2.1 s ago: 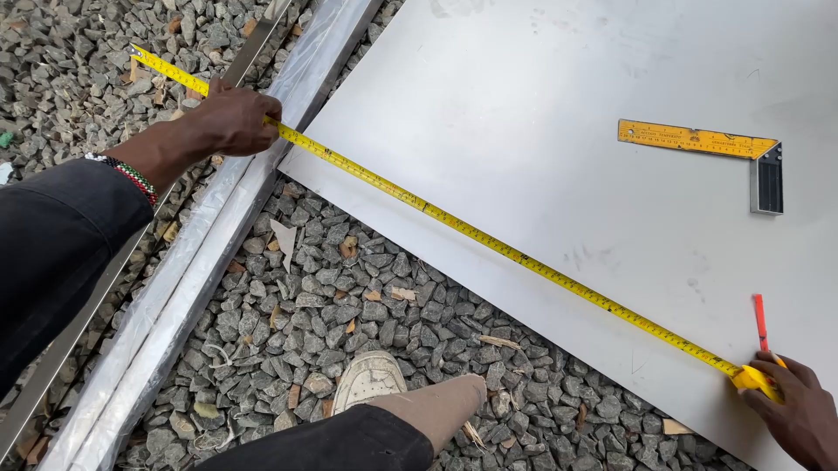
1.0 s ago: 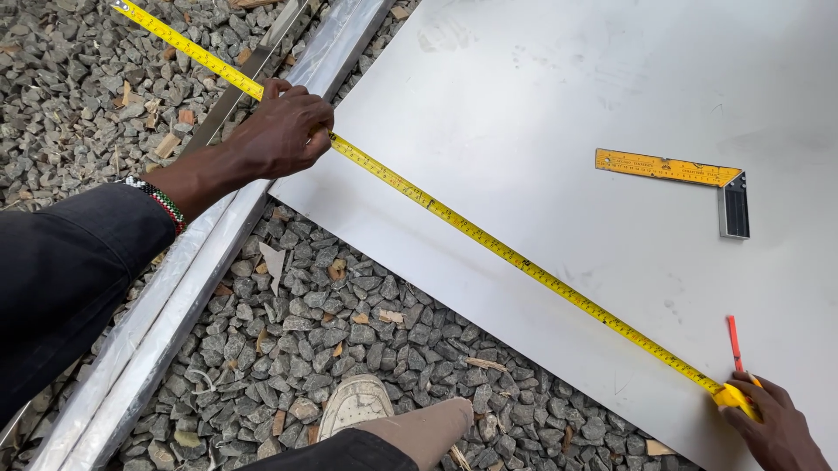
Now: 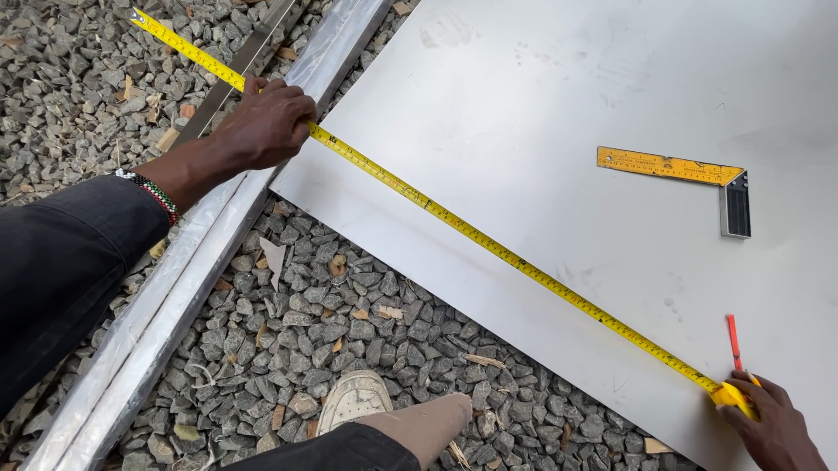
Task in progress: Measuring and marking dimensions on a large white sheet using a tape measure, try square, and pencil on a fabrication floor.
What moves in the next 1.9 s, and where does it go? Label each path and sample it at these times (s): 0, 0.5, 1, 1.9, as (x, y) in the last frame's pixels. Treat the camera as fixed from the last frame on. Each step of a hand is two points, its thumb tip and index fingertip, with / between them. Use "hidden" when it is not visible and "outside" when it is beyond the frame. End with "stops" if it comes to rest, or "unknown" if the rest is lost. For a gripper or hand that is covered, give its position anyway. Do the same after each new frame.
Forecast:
yellow tape measure with red strap: (469, 230) (465, 231) (464, 214) (621, 91)
orange pencil: (754, 379) (754, 378) (762, 376) outside
left hand: (302, 122)/(303, 135) (304, 126)/(304, 141) (341, 121)/(335, 130) (474, 4)/(472, 20)
right hand: (721, 402)/(724, 383) (722, 401)/(724, 383) (729, 401)/(724, 382) outside

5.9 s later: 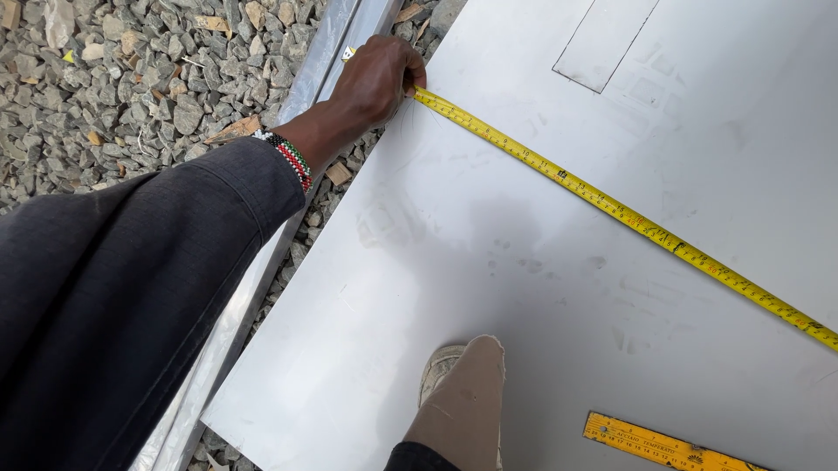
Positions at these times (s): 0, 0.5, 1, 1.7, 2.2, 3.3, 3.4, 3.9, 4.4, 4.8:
yellow tape measure with red strap: (628, 217) (636, 220) (691, 249) (684, 253) (691, 252) (683, 254) (683, 254) (677, 252) stops

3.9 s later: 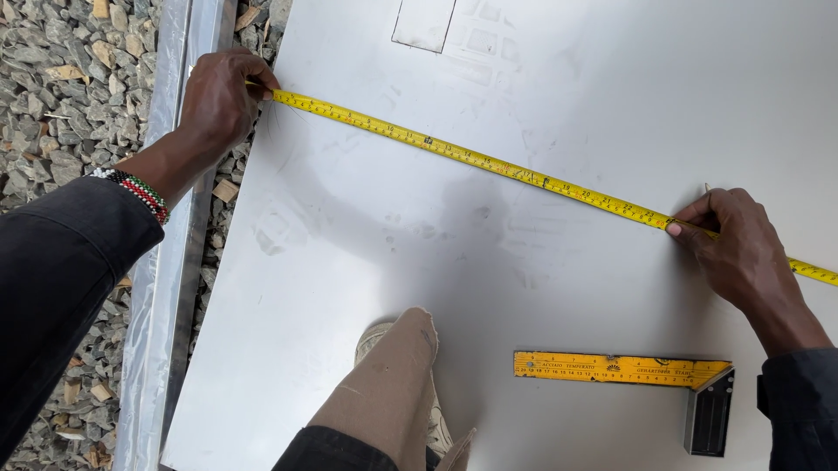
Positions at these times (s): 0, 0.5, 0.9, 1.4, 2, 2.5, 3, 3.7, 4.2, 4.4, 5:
yellow tape measure with red strap: (550, 183) (549, 183) (549, 182) (568, 185) (554, 176) (593, 191) (570, 179) stops
orange pencil: (707, 188) (708, 188) (709, 187) hidden hidden hidden hidden (837, 275) (807, 265) (804, 266) (815, 265)
left hand: (267, 87)/(277, 89) (265, 89)/(277, 89) (263, 89)/(278, 88) (252, 69)/(269, 39) (629, 237)/(640, 222) (622, 117)/(638, 134) (647, 195)/(665, 209) (649, 188)/(669, 214) (647, 190)/(671, 213) (644, 190)/(669, 213) (640, 192)/(669, 212)
right hand: (674, 227)/(678, 234) (673, 224)/(679, 234) (673, 225)/(677, 232) (676, 221)/(682, 224) (681, 217)/(686, 215) (684, 223)/(691, 225) (677, 216)/(688, 219) (821, 261)/(797, 259) (793, 249)/(772, 252) (789, 250)/(769, 253) (798, 257)/(788, 257)

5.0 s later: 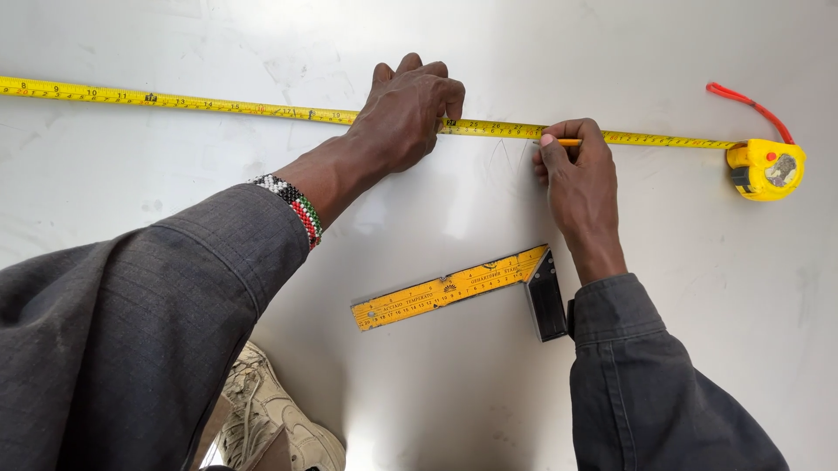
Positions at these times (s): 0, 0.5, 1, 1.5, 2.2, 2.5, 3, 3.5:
yellow tape measure with red strap: (340, 116) (339, 116) (340, 117) (340, 116) (339, 115) (340, 114) (354, 93) (512, 106)
orange pencil: (564, 141) (556, 139) (546, 156) (520, 142) (667, 223) (797, 332) (772, 329) (791, 345)
left hand: (417, 114)/(448, 128) (418, 112)/(449, 126) (416, 111)/(447, 124) (412, 116)/(448, 123) (411, 114)/(446, 125) (412, 117)/(443, 128) (449, 105)/(474, 110) (635, 117)/(657, 128)
right hand: (550, 138)/(544, 140) (542, 134)/(539, 139) (533, 159)/(529, 162) (506, 138)/(508, 147) (662, 215)/(642, 204) (745, 331)/(767, 314) (736, 335)/(753, 315) (751, 350)/(779, 333)

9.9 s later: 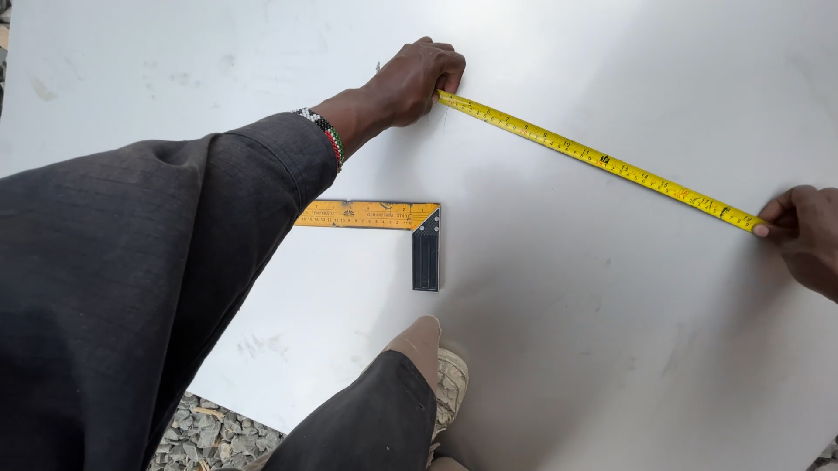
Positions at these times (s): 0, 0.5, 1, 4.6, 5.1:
yellow tape measure with red strap: (605, 161) (605, 158) (623, 176) hidden hidden
left hand: (421, 83)/(440, 98) (425, 87)/(450, 92) (435, 104)/(457, 107) unknown

